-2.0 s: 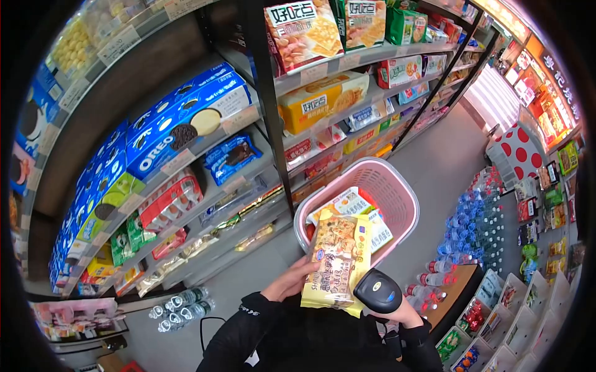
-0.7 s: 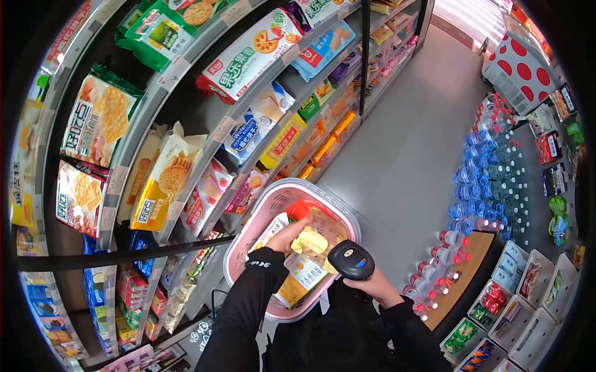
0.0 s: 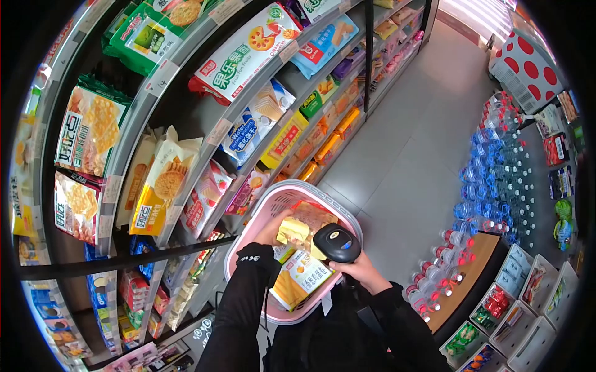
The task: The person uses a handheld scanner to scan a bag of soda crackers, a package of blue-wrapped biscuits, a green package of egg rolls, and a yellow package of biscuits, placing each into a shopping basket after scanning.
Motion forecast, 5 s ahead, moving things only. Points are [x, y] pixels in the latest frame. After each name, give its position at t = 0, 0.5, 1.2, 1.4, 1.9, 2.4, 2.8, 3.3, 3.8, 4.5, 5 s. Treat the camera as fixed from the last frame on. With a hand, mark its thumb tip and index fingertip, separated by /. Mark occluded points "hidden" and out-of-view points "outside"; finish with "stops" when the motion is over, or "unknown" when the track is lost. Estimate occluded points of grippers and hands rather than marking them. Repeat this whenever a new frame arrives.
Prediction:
black handheld barcode scanner: [338, 244] [334, 235] [339, 238] [352, 253] [318, 319] [239, 358] [230, 366] outside outside [203, 371] [198, 362]
left hand: [294, 210]/[303, 215] [281, 209]/[289, 210] [262, 219]/[275, 219] [253, 247]/[260, 244] [240, 310]/[248, 302] [211, 354]/[215, 348] [216, 366]/[218, 361] outside/[222, 371] outside outside [194, 356]/[198, 353]
right hand: [331, 266]/[332, 244] [328, 256]/[329, 237] [332, 259]/[332, 240] [344, 274]/[345, 254] [312, 335]/[311, 315] [244, 370]/[242, 358] outside/[233, 365] outside outside outside/[206, 371] [199, 371]/[198, 361]

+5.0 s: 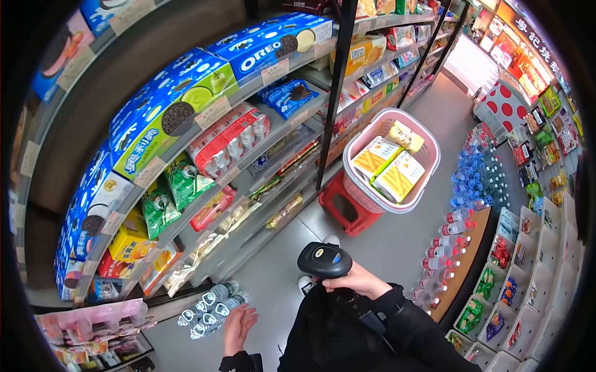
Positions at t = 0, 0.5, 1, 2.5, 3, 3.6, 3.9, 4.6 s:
black handheld barcode scanner: [325, 261] [297, 265] [303, 265] [321, 242] [322, 245] [325, 246] [332, 244] [318, 246]
yellow bag of pastry biscuits: [285, 211] [285, 211] [285, 211] [290, 206] [292, 208] [289, 238] [284, 259] [266, 283]
left hand: [239, 311]/[245, 306] [252, 300]/[257, 298] [259, 276]/[263, 276] [286, 220]/[278, 207] [286, 220]/[282, 210] [282, 253]/[278, 243] [278, 276]/[273, 266] [274, 310]/[257, 299]
right hand: [324, 284]/[316, 267] [301, 275]/[289, 272] [307, 271]/[299, 272] [327, 243]/[315, 248] [328, 248]/[317, 253] [330, 249]/[319, 254] [333, 249]/[323, 253] [322, 258]/[313, 258]

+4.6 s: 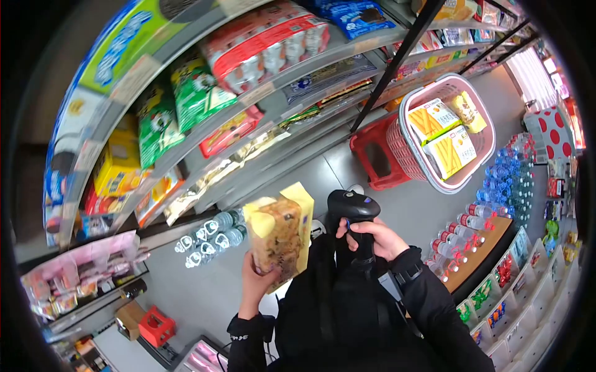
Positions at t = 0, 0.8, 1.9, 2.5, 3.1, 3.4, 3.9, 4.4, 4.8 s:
black handheld barcode scanner: [354, 209] [342, 307] [494, 241] [509, 222] [504, 214] [504, 204] [496, 185] [514, 165] [523, 153]
yellow bag of pastry biscuits: [278, 234] outside [556, 237] [566, 201] [557, 181] [548, 150] [532, 121] [561, 109] hidden
left hand: [280, 269]/[264, 251] [255, 301]/[253, 262] [390, 240]/[380, 217] [423, 225]/[407, 210] [405, 204]/[394, 190] [385, 178]/[379, 164] [423, 148]/[421, 148] [478, 142]/[463, 136] [508, 126]/[492, 119]
right hand: [355, 226]/[344, 222] [344, 333]/[331, 299] [502, 251]/[498, 236] [515, 235]/[511, 219] [511, 232]/[506, 212] [507, 226]/[501, 197] [495, 208]/[492, 168] [519, 182]/[510, 155] [526, 165]/[519, 150]

